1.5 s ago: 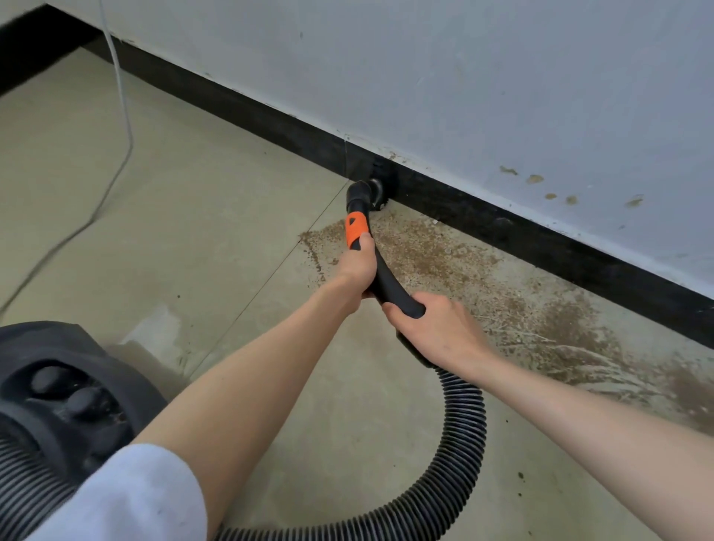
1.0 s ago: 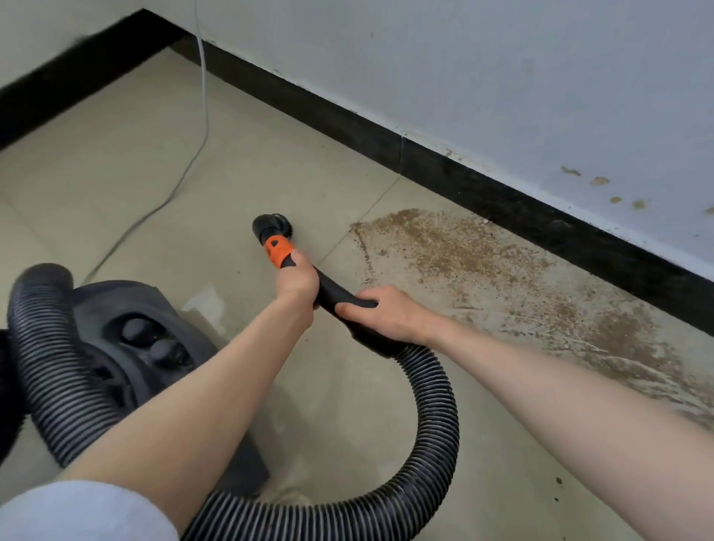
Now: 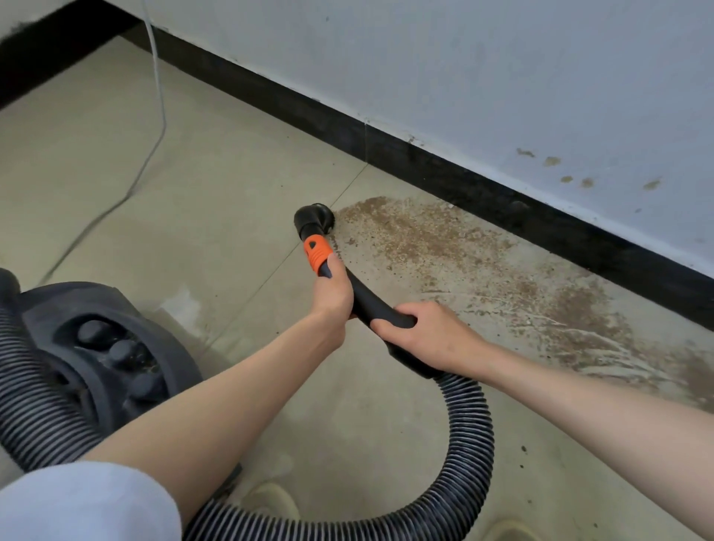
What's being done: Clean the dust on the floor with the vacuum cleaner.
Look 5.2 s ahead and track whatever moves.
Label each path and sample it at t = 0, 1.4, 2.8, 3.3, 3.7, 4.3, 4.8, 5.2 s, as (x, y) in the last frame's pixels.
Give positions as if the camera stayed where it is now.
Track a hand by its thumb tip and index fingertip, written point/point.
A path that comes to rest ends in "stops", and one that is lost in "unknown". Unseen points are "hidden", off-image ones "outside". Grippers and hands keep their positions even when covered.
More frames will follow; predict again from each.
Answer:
black vacuum wand with orange collar and ribbed hose: (361, 298) (299, 177) (340, 337) (340, 316) (371, 297) (407, 288) (339, 356) (351, 421)
left hand: (333, 254)/(336, 275) (274, 145)/(284, 166) (318, 283)/(327, 308) (318, 262)/(329, 280) (354, 247)/(364, 266) (393, 235)/(393, 255) (317, 297)/(325, 321) (330, 347)/(334, 366)
right hand: (370, 317)/(396, 338) (297, 182)/(321, 199) (328, 355)/(346, 366) (330, 327)/(354, 346) (362, 311)/(384, 330) (395, 296)/(414, 323) (328, 372)/(353, 394) (338, 438)/(362, 467)

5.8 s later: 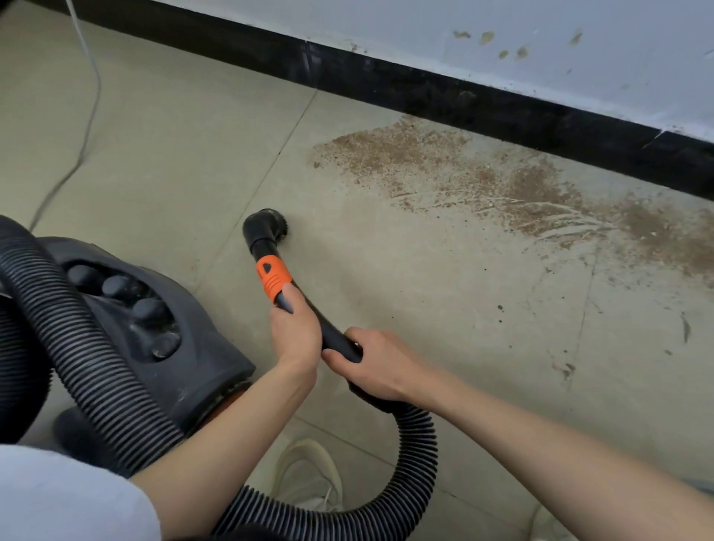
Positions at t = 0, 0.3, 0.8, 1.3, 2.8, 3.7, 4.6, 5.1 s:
black vacuum wand with orange collar and ribbed hose: (329, 334) (331, 320) (352, 235) (393, 205) (367, 213) (425, 211) (372, 224) (384, 275)
left hand: (285, 285)/(294, 301) (285, 276)/(289, 287) (317, 195)/(328, 218) (365, 161)/(375, 185) (340, 168)/(349, 193) (407, 161)/(411, 189) (350, 175)/(353, 201) (354, 224)/(358, 244)
right hand: (322, 350)/(350, 360) (325, 334)/(359, 344) (346, 245)/(375, 260) (386, 210)/(407, 233) (359, 220)/(381, 239) (417, 216)/(433, 242) (365, 231)/(386, 251) (378, 284)/(401, 302)

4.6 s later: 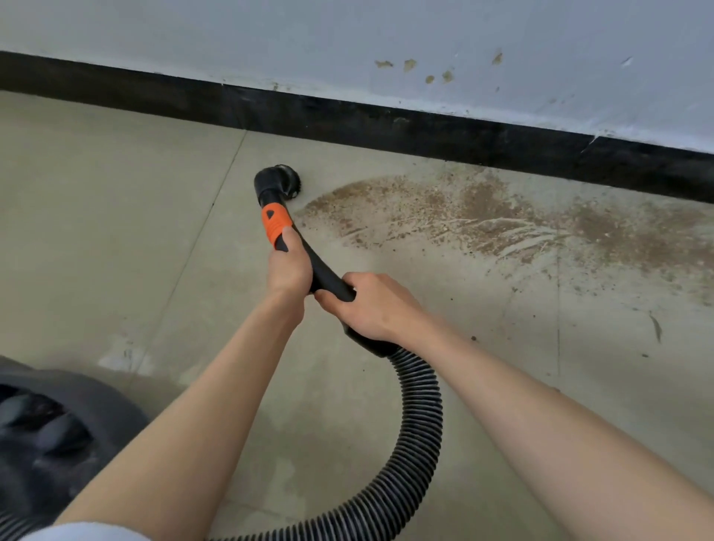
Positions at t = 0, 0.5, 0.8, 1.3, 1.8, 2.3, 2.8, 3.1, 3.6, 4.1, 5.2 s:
black vacuum wand with orange collar and ribbed hose: (321, 276) (343, 333) (378, 301) (436, 264) (395, 278) (343, 348) (371, 355) (396, 339) (437, 303) (466, 269) (456, 300)
left hand: (289, 225)/(299, 249) (301, 280)/(311, 297) (343, 245)/(356, 268) (412, 204)/(418, 234) (368, 220)/(375, 245) (302, 296)/(310, 312) (328, 297)/(338, 317) (357, 282)/(368, 304) (407, 242)/(414, 270) (440, 208)/(436, 235) (435, 234)/(427, 261)
right hand: (313, 289)/(341, 306) (337, 350)/(366, 364) (368, 315)/(395, 334) (423, 270)/(449, 297) (385, 289)/(407, 309) (336, 369)/(370, 385) (362, 376)/(393, 396) (388, 359)/(421, 379) (427, 316)/(452, 341) (456, 275)/(476, 298) (447, 308)/(468, 334)

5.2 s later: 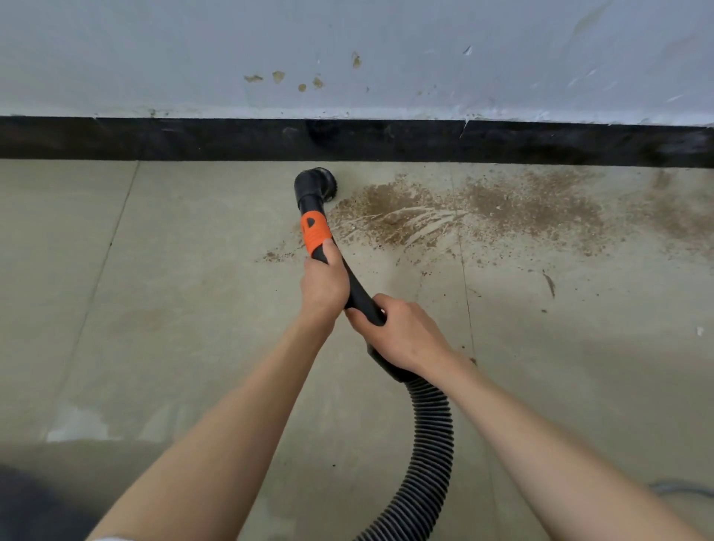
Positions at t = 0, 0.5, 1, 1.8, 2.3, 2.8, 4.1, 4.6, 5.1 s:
black vacuum wand with orange collar and ribbed hose: (358, 297) (369, 291) (352, 325) (279, 337) (361, 349) (255, 331) (360, 378) (297, 439) (343, 427)
left hand: (328, 237)/(332, 263) (344, 232)/(350, 262) (326, 263)/(334, 288) (246, 281)/(262, 303) (341, 282)/(355, 311) (224, 274)/(240, 297) (342, 305)/(353, 336) (268, 364)/(286, 393) (325, 352)/(324, 374)
right hand: (346, 307)/(370, 327) (358, 302)/(382, 324) (342, 336)/(370, 358) (272, 358)/(305, 368) (348, 365)/(378, 390) (236, 354)/(268, 379) (347, 398)/(372, 420) (283, 473)/(315, 481) (332, 457)/(353, 489)

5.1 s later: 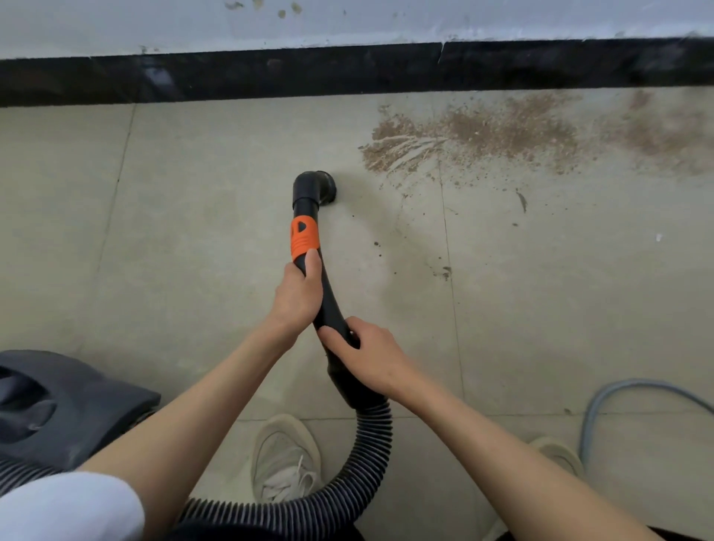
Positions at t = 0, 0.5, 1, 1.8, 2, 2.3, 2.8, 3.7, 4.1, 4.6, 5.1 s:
black vacuum wand with orange collar and ribbed hose: (328, 309) (308, 310) (309, 322) (360, 339) (383, 353) (374, 355) (299, 385) (326, 391) (309, 351) (304, 281) (339, 207)
left hand: (311, 250)/(313, 276) (302, 244)/(303, 268) (303, 272)/(310, 299) (372, 318)/(363, 338) (402, 344)/(386, 357) (393, 346)/(377, 360) (314, 370)/(304, 390) (341, 378)/(331, 389) (318, 330)/(311, 346) (294, 217)/(306, 244) (327, 150)/(345, 189)
right hand: (318, 324)/(335, 348) (307, 205)/(304, 232) (312, 230)/(304, 248) (399, 269)/(377, 286) (432, 290)/(409, 309) (418, 289)/(394, 310) (335, 301)/(310, 333) (363, 309)/(338, 340) (333, 266)/(312, 291) (307, 295)/(307, 315) (327, 213)/(335, 236)

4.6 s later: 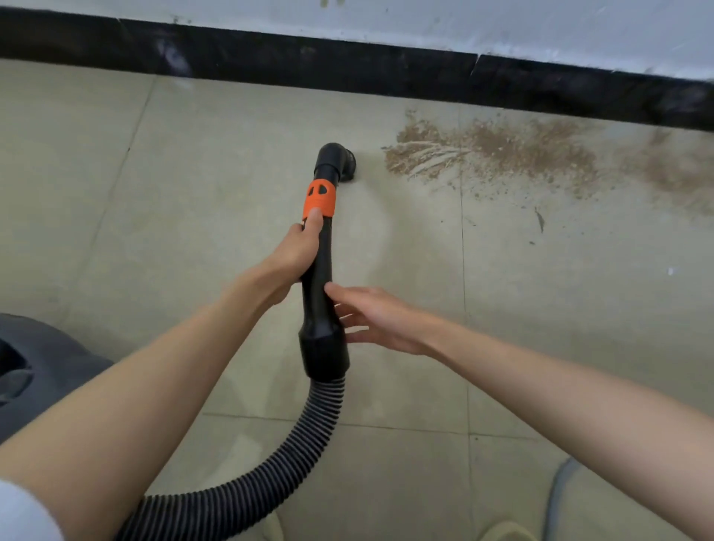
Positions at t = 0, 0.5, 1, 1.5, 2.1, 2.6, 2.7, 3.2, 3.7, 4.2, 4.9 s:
black vacuum wand with orange collar and ribbed hose: (318, 273) (366, 200) (402, 175) (420, 162) (465, 181) (430, 191) (450, 191) (493, 179) (454, 184) (437, 216) (477, 238)
left hand: (316, 206)/(322, 237) (361, 140)/(372, 183) (384, 139)/(392, 169) (402, 130)/(405, 157) (450, 139)/(453, 166) (409, 143)/(411, 176) (432, 142)/(433, 175) (483, 132)/(479, 166) (447, 140)/(436, 172) (428, 170)/(419, 200) (467, 187)/(457, 217)
right hand: (322, 287)/(317, 309) (357, 203)/(360, 228) (405, 189)/(424, 212) (428, 175)/(445, 191) (465, 190)/(474, 207) (434, 199)/(446, 216) (452, 199)/(465, 217) (493, 186)/(513, 210) (458, 192)/(476, 221) (441, 226)/(456, 256) (478, 247)/(497, 277)

